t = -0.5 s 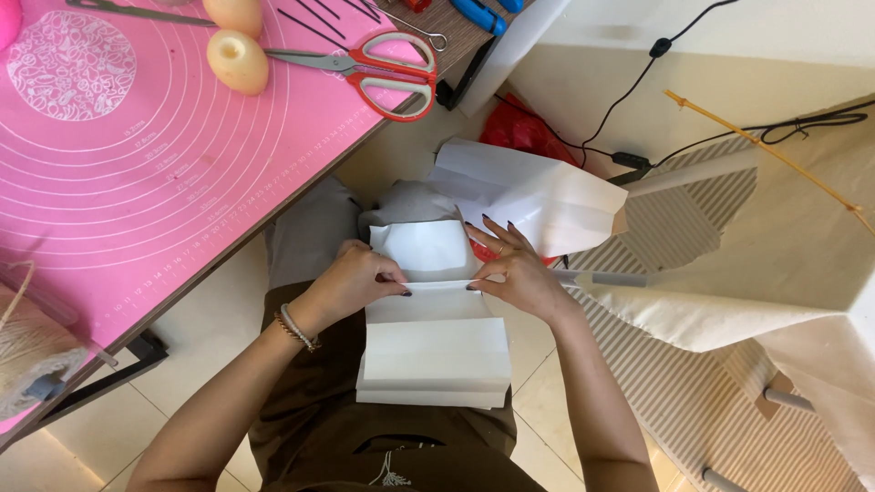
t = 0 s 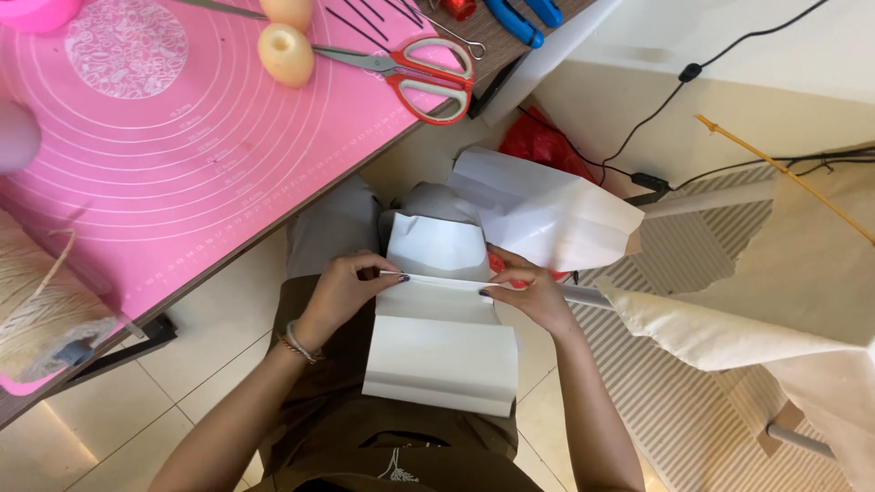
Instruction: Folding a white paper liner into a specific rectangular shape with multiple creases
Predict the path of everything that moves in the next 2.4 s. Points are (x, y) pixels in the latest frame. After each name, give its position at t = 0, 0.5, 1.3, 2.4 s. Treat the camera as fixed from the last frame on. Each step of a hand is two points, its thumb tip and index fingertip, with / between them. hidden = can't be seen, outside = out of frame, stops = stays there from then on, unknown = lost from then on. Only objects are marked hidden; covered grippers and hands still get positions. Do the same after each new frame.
left hand: (400, 283)/(398, 273) (387, 279)/(389, 274) (393, 276)/(391, 278) (378, 286)/(378, 286)
right hand: (486, 297)/(488, 286) (497, 291)/(496, 284) (489, 290)/(491, 289) (468, 303)/(462, 279)

